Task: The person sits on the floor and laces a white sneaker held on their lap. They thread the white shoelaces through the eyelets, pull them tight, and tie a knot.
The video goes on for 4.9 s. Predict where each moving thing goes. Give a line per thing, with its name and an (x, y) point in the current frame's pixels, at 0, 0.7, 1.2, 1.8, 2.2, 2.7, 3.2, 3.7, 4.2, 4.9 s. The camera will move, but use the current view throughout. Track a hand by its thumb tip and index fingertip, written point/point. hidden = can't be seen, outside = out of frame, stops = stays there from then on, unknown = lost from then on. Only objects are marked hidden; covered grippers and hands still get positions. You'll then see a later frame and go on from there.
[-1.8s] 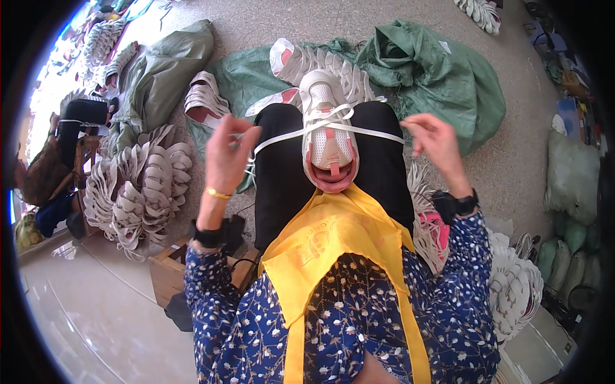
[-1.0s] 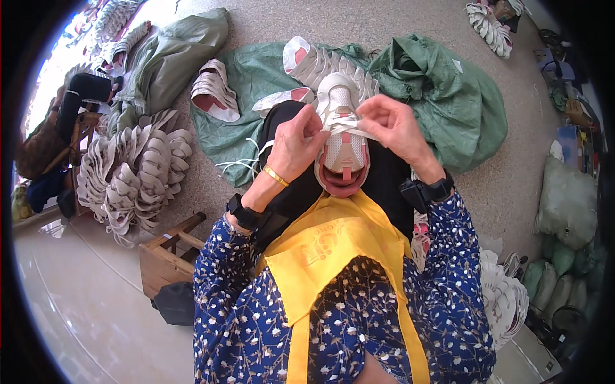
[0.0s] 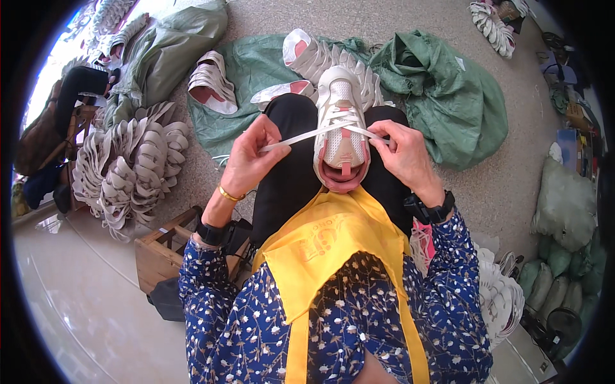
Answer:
left hand: (285, 148)/(274, 145) (246, 141)/(239, 140) (167, 170)/(163, 171) (142, 170)/(138, 171) (102, 115)/(101, 116) (293, 157)/(289, 156) (309, 128)/(304, 129) (310, 125)/(304, 127) (313, 120)/(307, 123) (317, 122)/(309, 120)
right hand: (376, 138)/(375, 130) (411, 145)/(409, 136) (473, 158)/(470, 149) (484, 167)/(481, 164) (480, 129)/(473, 129) (379, 132)/(374, 124) (368, 122)/(365, 118) (364, 124)/(363, 121) (366, 125)/(366, 122) (360, 138)/(371, 127)

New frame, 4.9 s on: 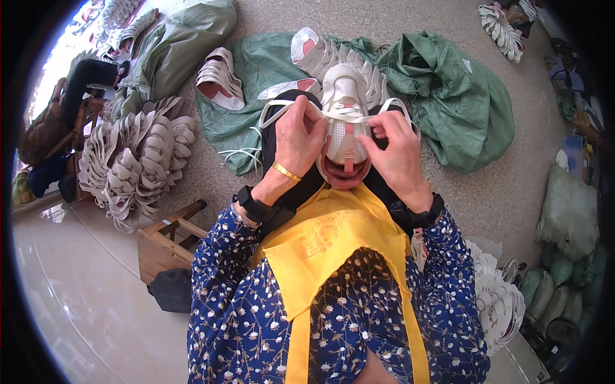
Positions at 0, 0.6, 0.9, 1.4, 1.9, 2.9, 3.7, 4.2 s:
white shoelace: (345, 115) (347, 115) (346, 113) (342, 112) (332, 114) (366, 123) (344, 122) (351, 125)
left hand: (323, 119)/(314, 117) (328, 120)/(322, 117) (328, 132)/(325, 119) (326, 131)/(325, 120) (323, 129)/(324, 119) (358, 122)/(357, 117) (276, 108)/(272, 112) (317, 165)/(311, 165)
right hand: (365, 135)/(376, 125) (374, 130)/(375, 122) (372, 134)/(370, 129) (358, 136)/(359, 133) (338, 123)/(340, 119) (381, 110)/(379, 117) (483, 161)/(481, 163) (455, 170)/(450, 164)

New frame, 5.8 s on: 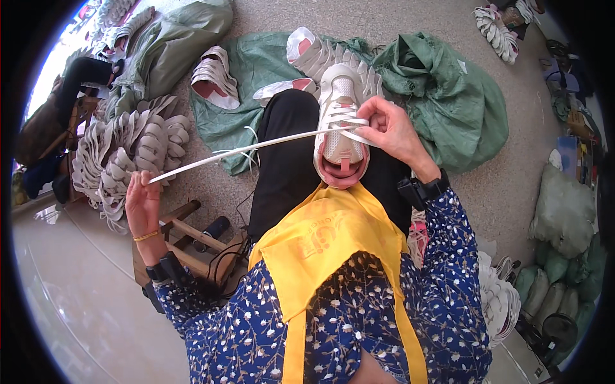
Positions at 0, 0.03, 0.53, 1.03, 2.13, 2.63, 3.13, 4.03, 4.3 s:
white shoelace: (340, 126) (340, 126) (339, 125) (335, 127) (341, 123) (364, 148) (338, 129) (337, 115) (338, 115)
left hand: (137, 179)/(139, 177) (137, 180)/(139, 178) (161, 172)/(160, 176) (146, 175)/(146, 178) (309, 94)/(302, 91) (362, 136)/(356, 131) (279, 95)/(267, 100) (325, 138)/(321, 138) (328, 134)/(322, 134)
right hand: (361, 131)/(363, 119) (360, 131)/(363, 118) (363, 132)/(367, 121) (357, 135)/(367, 123) (362, 155)/(362, 157) (379, 157)/(374, 157) (402, 172)/(398, 171) (353, 164)/(355, 159) (348, 171)/(350, 166)

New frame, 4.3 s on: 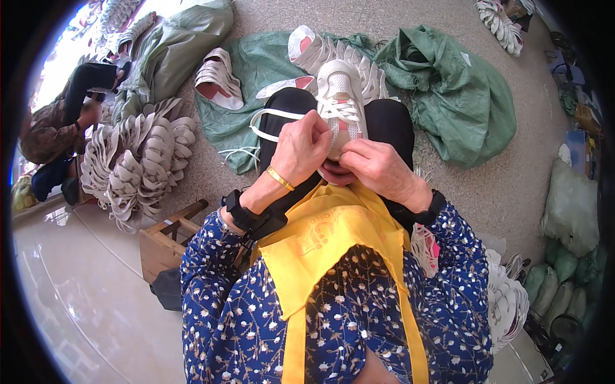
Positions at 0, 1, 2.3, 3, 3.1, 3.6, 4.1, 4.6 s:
white shoelace: (336, 111) (344, 113) (339, 116) (349, 121) (349, 121) (345, 118) (359, 125) (347, 117)
left hand: (327, 131)/(321, 131) (338, 127)/(339, 123) (301, 106)/(301, 102) (332, 117)/(331, 110) (332, 119)/(329, 112) (311, 106)/(305, 108) (345, 135)/(336, 132) (339, 145)/(330, 137)
right hand: (348, 168)/(350, 163) (355, 157)/(356, 150) (474, 115)/(466, 109) (445, 137)/(443, 132) (422, 128)/(419, 122) (396, 119)/(407, 138) (400, 128)/(404, 127) (363, 137)/(367, 133)

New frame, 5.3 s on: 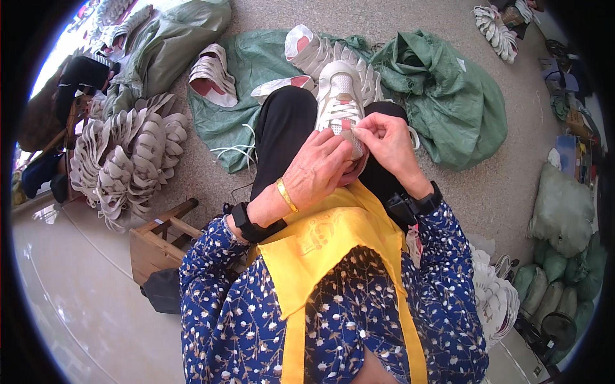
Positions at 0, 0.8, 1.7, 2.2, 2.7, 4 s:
left hand: (348, 167)/(346, 160) (330, 129)/(332, 122) (182, 151)/(180, 150) (288, 143)/(288, 131) (298, 135)/(293, 133) (166, 134)/(163, 132)
right hand: (356, 129)/(358, 130) (349, 127)/(349, 130) (369, 125)/(370, 115) (379, 133)/(377, 128) (393, 128)/(392, 124) (464, 145)/(465, 146)

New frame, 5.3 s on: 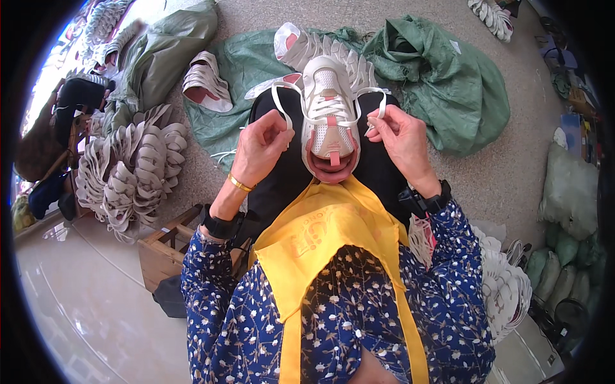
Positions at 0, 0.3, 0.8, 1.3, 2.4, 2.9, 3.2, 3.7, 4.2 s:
left hand: (290, 133)/(283, 136) (291, 132)/(283, 136) (291, 130)/(284, 135) (293, 129)/(286, 132) (300, 124)/(294, 126) (308, 124)/(301, 123) (307, 124)/(294, 124) (310, 125)/(303, 125) (319, 135)/(309, 123)
right hand: (372, 120)/(371, 120) (364, 124)/(365, 120) (362, 116)/(364, 113) (358, 120)/(361, 114) (353, 122)/(361, 121) (351, 121)/(360, 120) (360, 121)/(377, 122) (356, 134)/(358, 124) (362, 125)/(362, 120)

